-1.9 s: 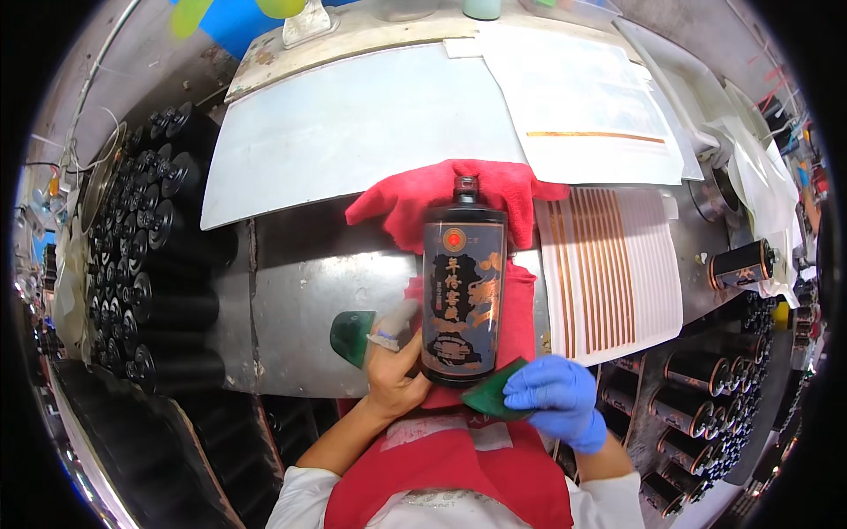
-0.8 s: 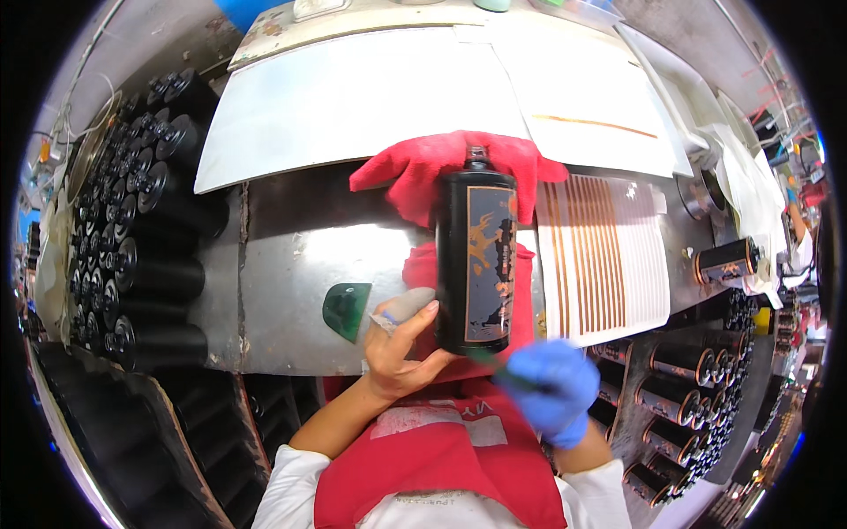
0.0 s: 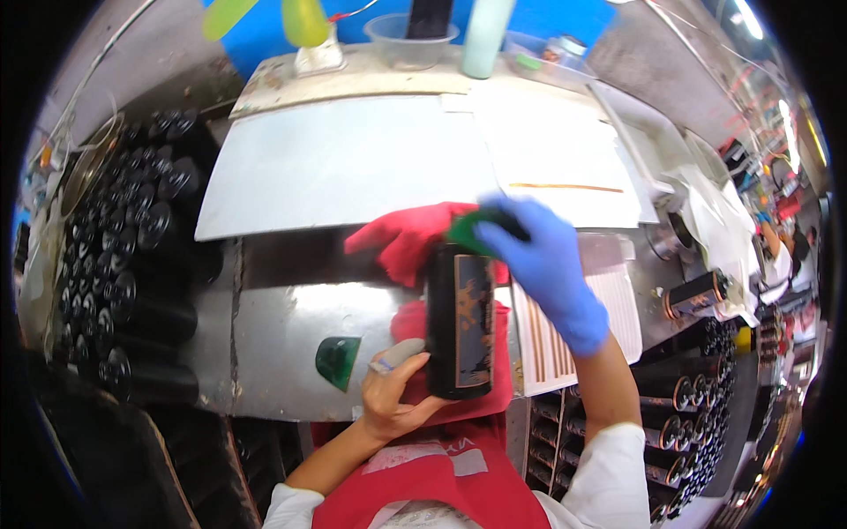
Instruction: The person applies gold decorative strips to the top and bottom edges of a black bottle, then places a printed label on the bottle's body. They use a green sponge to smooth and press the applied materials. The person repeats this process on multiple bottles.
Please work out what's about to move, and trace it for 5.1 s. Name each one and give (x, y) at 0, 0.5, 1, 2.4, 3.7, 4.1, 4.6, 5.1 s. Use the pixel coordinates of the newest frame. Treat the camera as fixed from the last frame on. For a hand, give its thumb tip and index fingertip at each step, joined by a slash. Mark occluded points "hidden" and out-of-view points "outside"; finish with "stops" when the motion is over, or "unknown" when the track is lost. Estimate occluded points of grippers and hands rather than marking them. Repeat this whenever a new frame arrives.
black bottle with printed label: (461, 320) (439, 310) (444, 298) (434, 311) (454, 312) (466, 317) (467, 288) (467, 288)
green smoothing sponge: (476, 230) (484, 227) (448, 401) (581, 385) (620, 398) (629, 382) (650, 337) (592, 310)
gold decorative strip: hidden hidden hidden hidden (607, 337) (561, 332) (576, 318) (506, 261)
left hand: (450, 390)/(425, 357) (428, 382)/(406, 341) (430, 377)/(389, 315) (439, 390)/(406, 311) (457, 384)/(422, 313) (462, 395)/(453, 333) (513, 360)/(507, 349) (429, 263)/(427, 260)
right hand: (486, 230)/(485, 209) (489, 236)/(488, 218) (456, 427)/(450, 413) (595, 350)/(602, 364) (621, 354)/(614, 355) (608, 334)/(609, 332) (637, 283)/(640, 281) (586, 258)/(582, 261)

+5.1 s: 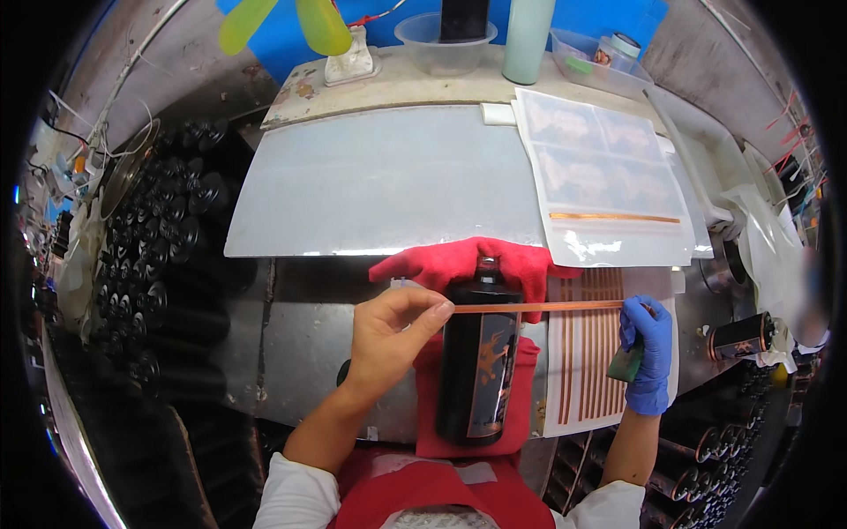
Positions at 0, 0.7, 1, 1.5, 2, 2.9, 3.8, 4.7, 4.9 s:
green smoothing sponge: (625, 364) (619, 357) (615, 356) (610, 355) (601, 353) (564, 359) (550, 366) (556, 353) (567, 359)
gold decorative strip: (536, 307) (539, 305) (531, 305) (526, 305) (508, 301) (489, 302) (482, 304) stops
left hand: (447, 309)/(446, 304) (459, 300)/(451, 301) (452, 291)/(435, 286) (448, 287)/(427, 292) (465, 443)/(456, 382) (461, 447)/(458, 413) (485, 453)/(493, 411) (486, 461)/(491, 399) (443, 430)/(443, 366)
right hand: (628, 304)/(624, 307) (620, 303)/(617, 307) (617, 303)/(614, 308) (609, 304)/(607, 307) (589, 303)/(588, 305) (545, 302)/(544, 306) (518, 305)/(521, 306) (524, 298)/(529, 303) (550, 297)/(552, 304)

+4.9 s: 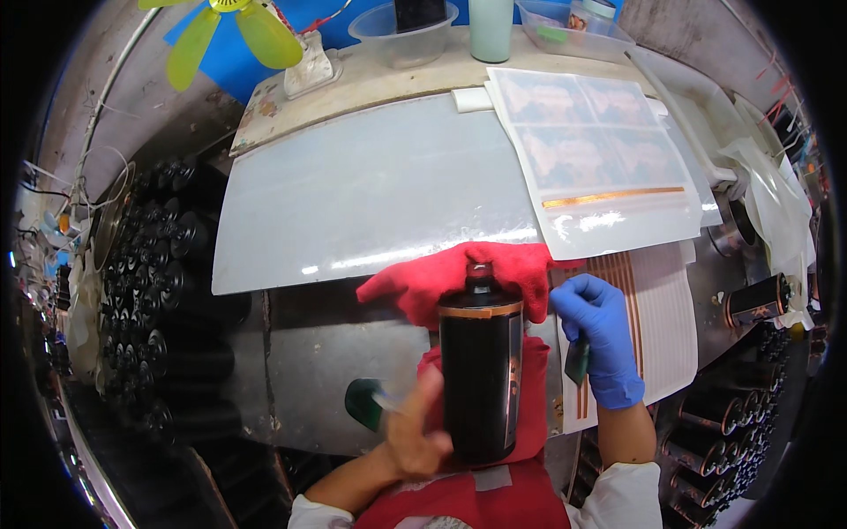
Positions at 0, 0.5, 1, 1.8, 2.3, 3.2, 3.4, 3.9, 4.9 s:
black bottle with printed label: (480, 376) (482, 375) (483, 374) (486, 381) (480, 367) (476, 366) (473, 356) (474, 361) (479, 367)
green smoothing sponge: (577, 360) (586, 369) (589, 367) (592, 347) (533, 318) (540, 316) (521, 320) (524, 322) (656, 302)
gold decorative strip: (480, 312) (477, 309) (481, 309) (485, 306) (474, 300) (477, 300) (466, 298) (466, 296) (478, 302)
gold decorative strip: (614, 194) (614, 194) (614, 194) (614, 194) (614, 194) (614, 194) (614, 194) (614, 194) (605, 210)
left hand: (454, 446)/(447, 381) (484, 307)/(441, 242) (480, 305)/(437, 237) (531, 327)/(436, 240) (502, 437)/(483, 388) (494, 465)/(468, 412) (506, 441)/(506, 402) (493, 447)/(464, 390) (484, 428)/(437, 376)
right hand: (553, 296)/(556, 302) (584, 297)/(577, 317) (586, 300)/(579, 319) (597, 332)/(589, 299) (532, 297)/(542, 268) (539, 303)/(550, 272) (520, 302)/(532, 269) (527, 303)/(540, 273) (660, 269)/(666, 259)

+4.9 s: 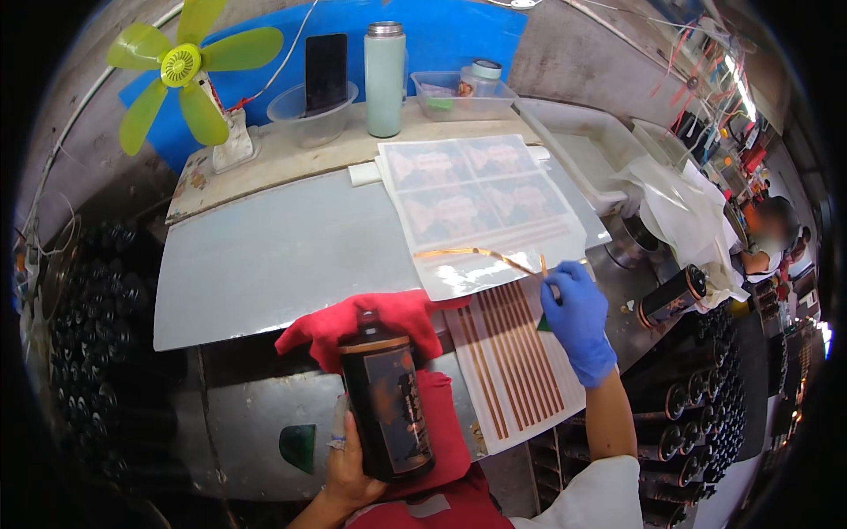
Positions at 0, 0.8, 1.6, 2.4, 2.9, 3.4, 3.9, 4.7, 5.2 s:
green smoothing sponge: (547, 320) (519, 357) (527, 482) (510, 478) (511, 474) (510, 470) (507, 460) (524, 475) (519, 463)
gold decorative strip: (375, 345) (375, 338) (369, 332) stops
gold decorative strip: (482, 251) (484, 282) (433, 475) (420, 471) (426, 468) (428, 466) (420, 467) (425, 474) (420, 468)
left hand: (407, 458)/(349, 412) (410, 467)/(360, 418) (395, 498)/(389, 496) (389, 483)/(386, 483) (397, 470)/(355, 428) (403, 473)/(351, 417) (392, 479)/(347, 405) (412, 477)/(358, 417) (408, 470)/(358, 416)
right hand: (544, 291)/(548, 281) (499, 309)/(497, 305) (482, 466)/(478, 460) (462, 456)/(464, 453) (464, 454)/(466, 451) (463, 451)/(464, 447) (461, 444)/(462, 442) (479, 468)/(478, 462) (474, 445)/(477, 443)

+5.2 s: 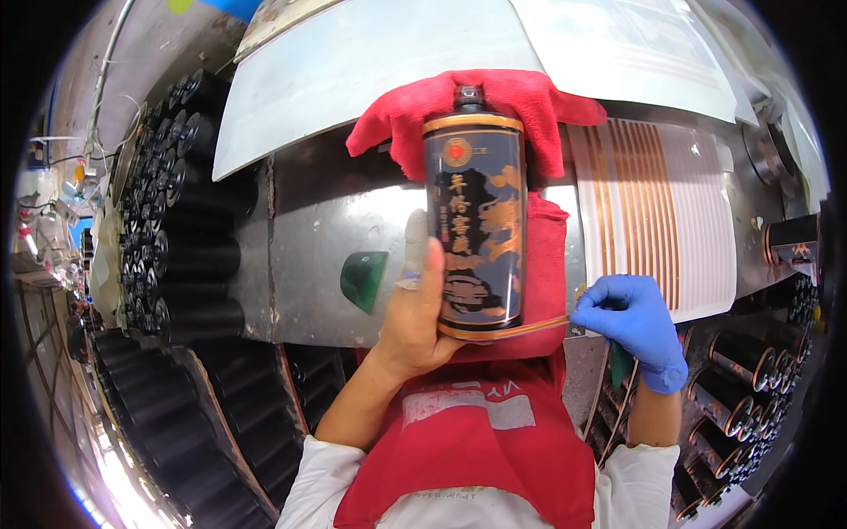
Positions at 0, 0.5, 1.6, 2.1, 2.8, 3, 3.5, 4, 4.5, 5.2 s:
green smoothing sponge: (619, 364) (608, 363) (577, 380) (581, 378) (609, 308) (526, 356) (536, 350) (532, 347) (518, 349) (534, 339)
gold decorative strip: (503, 332) (514, 330) (487, 334) (478, 334) (485, 332) (468, 330) (468, 333) (471, 336) (477, 336) (469, 333)
left hand: (486, 332)/(440, 241) (501, 322)/(498, 246) (509, 355)/(457, 243) (481, 342)/(426, 239) (508, 330)/(426, 219) (508, 342)/(423, 220) (474, 319)/(435, 236) (484, 335)/(438, 238) (491, 319)/(491, 244) (471, 317)/(426, 231)
right hand: (577, 319)/(580, 317) (562, 321)/(564, 316) (523, 328)/(527, 326) (532, 324)/(536, 322) (607, 304)/(622, 259) (526, 354)/(541, 314) (535, 339)/(551, 306) (531, 339)/(546, 304) (514, 346)/(531, 310) (534, 327)/(549, 297)

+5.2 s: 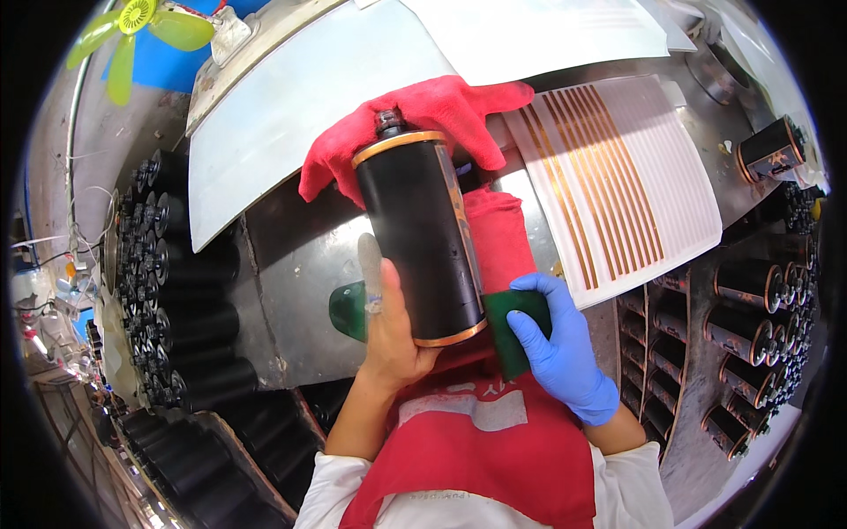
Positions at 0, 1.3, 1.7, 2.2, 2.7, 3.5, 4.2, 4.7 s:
black bottle with printed label: (421, 235) (516, 337) (734, 402) (728, 384) hidden hidden hidden hidden
green smoothing sponge: (515, 328) (605, 338) (734, 434) (741, 402) (621, 190) (583, 80) (581, 75) (583, 83)
gold decorative strip: (398, 140) (520, 326) hidden hidden hidden hidden hidden hidden
plain black bottle: hidden hidden hidden (183, 274) (190, 335) (432, 233) stops
left hand: (453, 322)/(384, 254) (237, 316)/(225, 305) (186, 252)/(164, 253) (151, 257)/(146, 258) (155, 344)/(152, 354) (410, 132)/(393, 132) (413, 129)/(397, 131) (406, 130)/(392, 133)
right hand: (511, 317)/(520, 285) (566, 271)/(578, 250) (765, 404)/(761, 410) (767, 383)/(765, 388) (585, 135)/(580, 107) (529, 76)/(518, 65) (523, 60)/(518, 46) (529, 65)/(527, 56)

